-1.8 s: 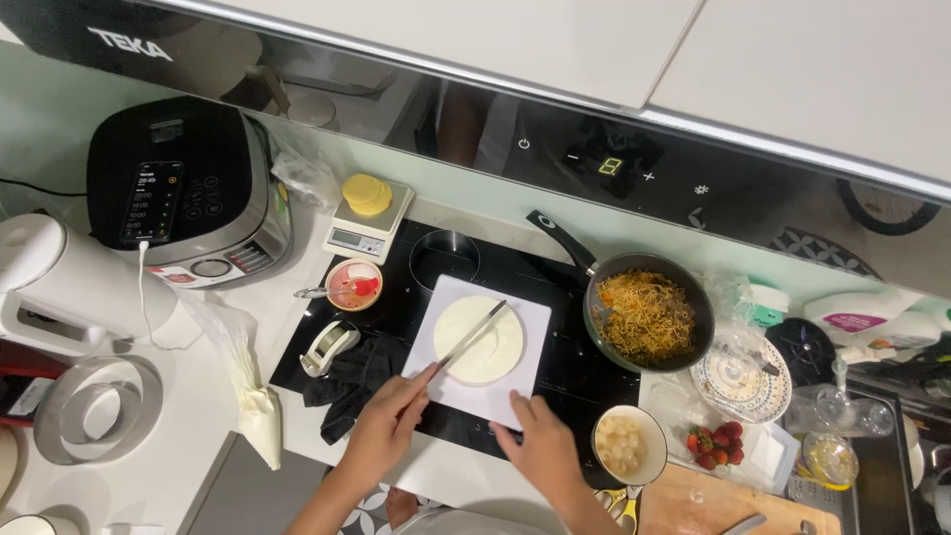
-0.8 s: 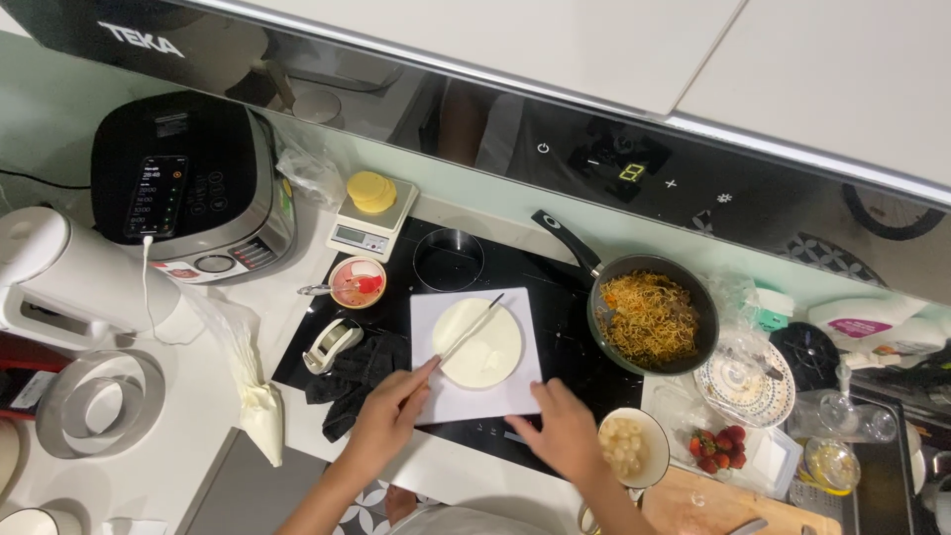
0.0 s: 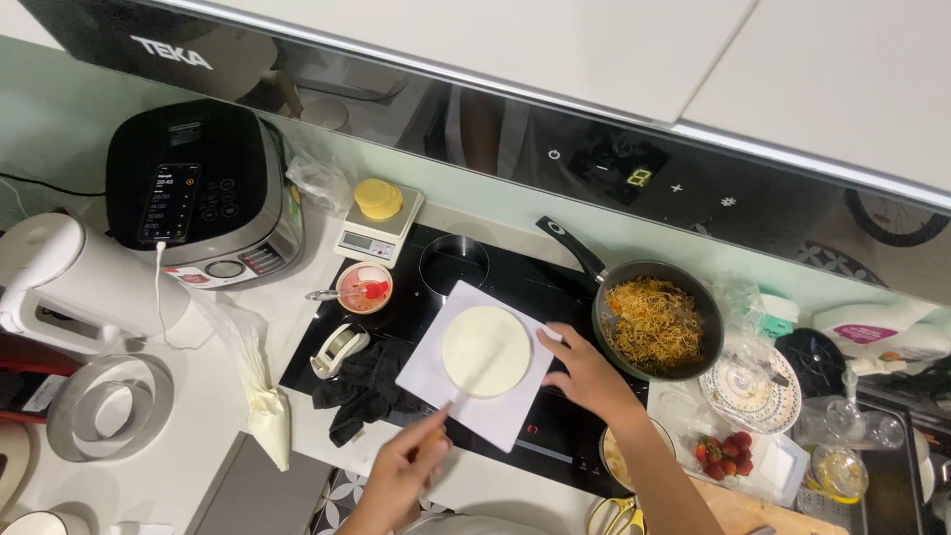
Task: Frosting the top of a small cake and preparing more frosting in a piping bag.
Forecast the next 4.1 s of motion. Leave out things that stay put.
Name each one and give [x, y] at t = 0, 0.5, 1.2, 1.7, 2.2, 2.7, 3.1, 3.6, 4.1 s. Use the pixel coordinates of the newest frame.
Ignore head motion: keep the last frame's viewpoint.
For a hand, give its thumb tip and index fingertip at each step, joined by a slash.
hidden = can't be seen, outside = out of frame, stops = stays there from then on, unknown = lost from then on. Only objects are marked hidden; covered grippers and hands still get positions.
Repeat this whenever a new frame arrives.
icing spatula with wooden handle: [456, 401] [452, 363] [432, 344] [448, 391] [428, 386] [454, 381] [482, 355] [462, 399] [459, 373]
white frosted cake on square board: [486, 354] [484, 347] [482, 362] [480, 358] [499, 350] [508, 355] [508, 357] [501, 358] [494, 352]
left hand: [443, 451]/[454, 409] [414, 412]/[436, 376] [388, 384]/[420, 343] [397, 451]/[429, 397] [434, 421]/[441, 400] [445, 401]/[454, 388] [449, 396]/[465, 360] [420, 447]/[446, 412] [420, 417]/[444, 380]
right hand: [540, 385]/[535, 336] [518, 415]/[539, 379] [529, 402]/[545, 378] [534, 398]/[530, 333] [522, 430]/[550, 392] [528, 437]/[548, 402] [544, 416]/[574, 332] [540, 428]/[560, 338] [518, 419]/[563, 358]

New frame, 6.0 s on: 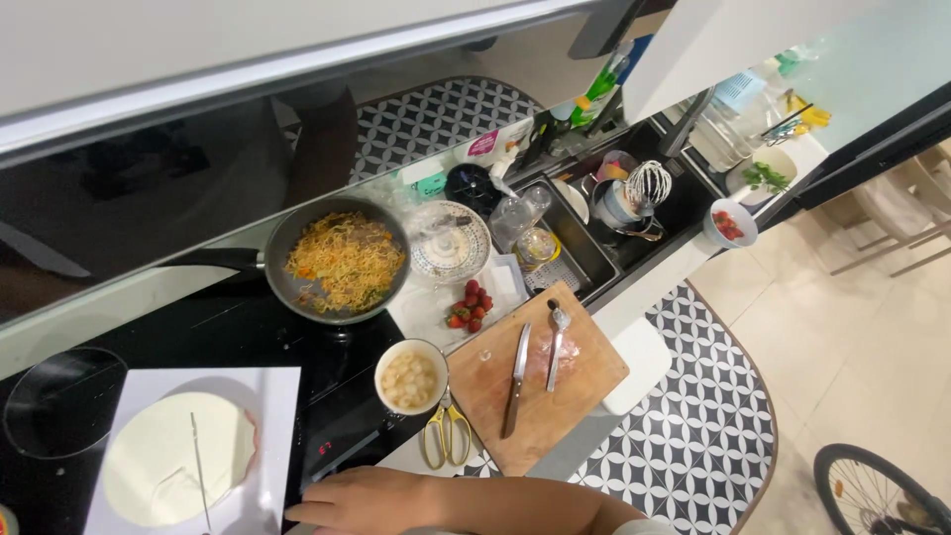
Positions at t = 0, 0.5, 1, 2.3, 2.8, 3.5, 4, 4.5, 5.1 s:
icing spatula with wooden handle: hidden hidden [393, 430] [527, 317] [492, 387] [148, 534] [171, 478] [223, 479] [212, 441]
white frosted cake on square board: [181, 459] [181, 459] [181, 459] [181, 459] [181, 459] [181, 459] [233, 428] [241, 414] [235, 418]
white bowl of cut strawberries: [730, 224] [730, 224] [730, 224] [652, 292] [619, 319] [548, 356] stops
right hand: outside/[292, 513] [395, 480]/[426, 467] [721, 254]/[712, 263] [661, 319]/[644, 309] [621, 335]/[601, 315] [334, 437]/[338, 400] [315, 484]/[314, 407] [339, 373]/[319, 326] [333, 437]/[307, 370]

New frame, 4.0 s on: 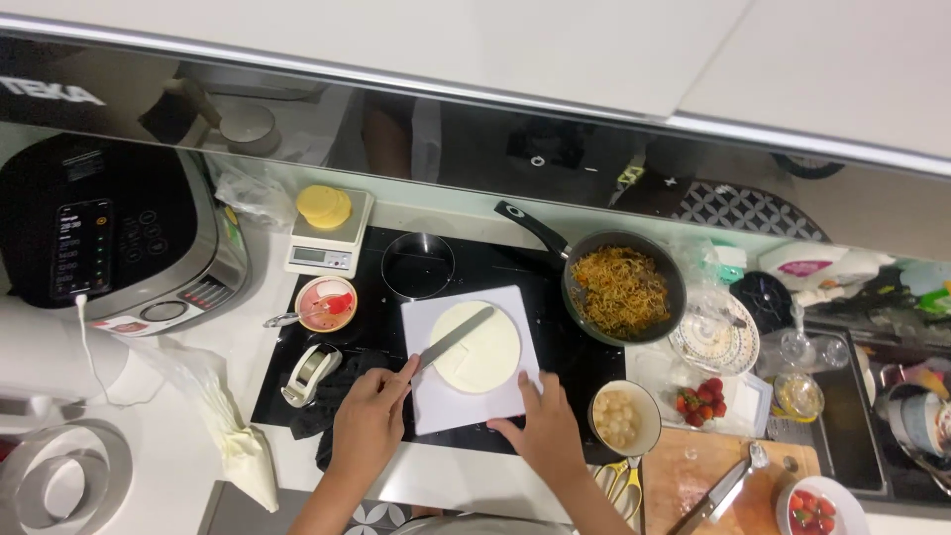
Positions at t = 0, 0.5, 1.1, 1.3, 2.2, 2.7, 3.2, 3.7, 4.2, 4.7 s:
icing spatula with wooden handle: [429, 354] [446, 378] [459, 348] [446, 388] [450, 404] [441, 349] [451, 434] [426, 327] [438, 342] [440, 436]
left hand: [403, 390]/[414, 354] [408, 429]/[430, 382] [431, 394]/[444, 353] [413, 436]/[433, 396] [407, 450]/[431, 404] [424, 390]/[426, 355] [402, 474]/[426, 427] [390, 361]/[410, 323] [393, 379]/[428, 341] [424, 470]/[441, 432]
right hand: [487, 428]/[520, 374] [549, 363]/[557, 318] [512, 404]/[526, 343] [507, 406]/[529, 352] [499, 417]/[515, 384] [509, 397]/[520, 369] [513, 405]/[526, 363] [528, 397]/[541, 349] [531, 397]/[544, 340] [496, 417]/[527, 379]

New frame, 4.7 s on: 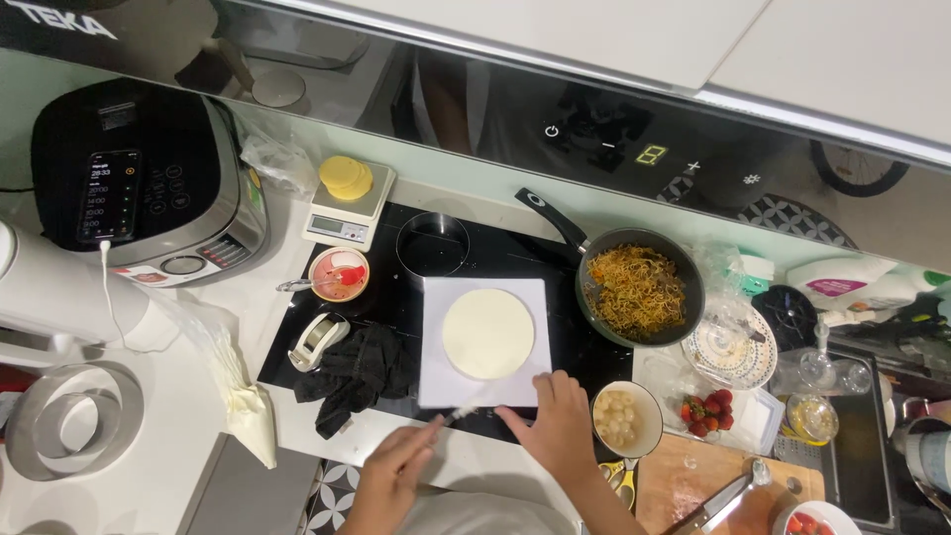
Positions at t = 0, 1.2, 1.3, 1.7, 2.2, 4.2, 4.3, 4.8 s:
icing spatula with wooden handle: [443, 424] [436, 373] [455, 362] [462, 435] [439, 353] [703, 384] [709, 401] [748, 416]
black cloth: [354, 374] [354, 374] [354, 374] [354, 374] [354, 374] [354, 374] [354, 374] [358, 409]
left hand: [425, 455]/[444, 420] [427, 413]/[429, 389] [441, 402]/[441, 370] [423, 470]/[441, 421] [409, 409]/[426, 364] [706, 443]/[702, 410] [699, 462]/[694, 425] [397, 387]/[385, 365]
right hand: [500, 411]/[535, 376] [574, 389]/[568, 347] [579, 388]/[570, 356] [593, 384]/[570, 368] [588, 381]/[562, 370] unknown

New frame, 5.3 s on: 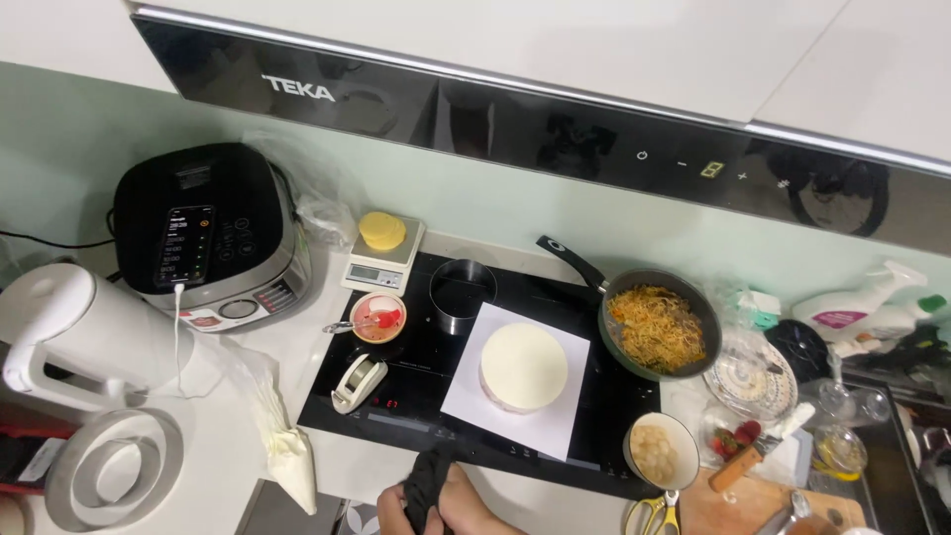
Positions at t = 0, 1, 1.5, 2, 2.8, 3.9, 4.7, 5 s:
white frosted cake on square board: [522, 369] [522, 369] [522, 369] [522, 369] [534, 385] [529, 406] stops
black cloth: [425, 487] [423, 451] [412, 440] stops
small metal cake ring: [114, 471] [114, 471] [114, 471] [173, 419] [472, 317] [504, 287] [542, 392] [539, 397]
left hand: [425, 503]/[407, 486] [419, 477]/[399, 450] [211, 454]/[200, 450] [194, 463]/[182, 453] [462, 347]/[461, 336] [489, 322]/[493, 312] [516, 446]/[498, 383] [512, 447]/[499, 391]
right hand: [415, 469]/[412, 472] outside unknown

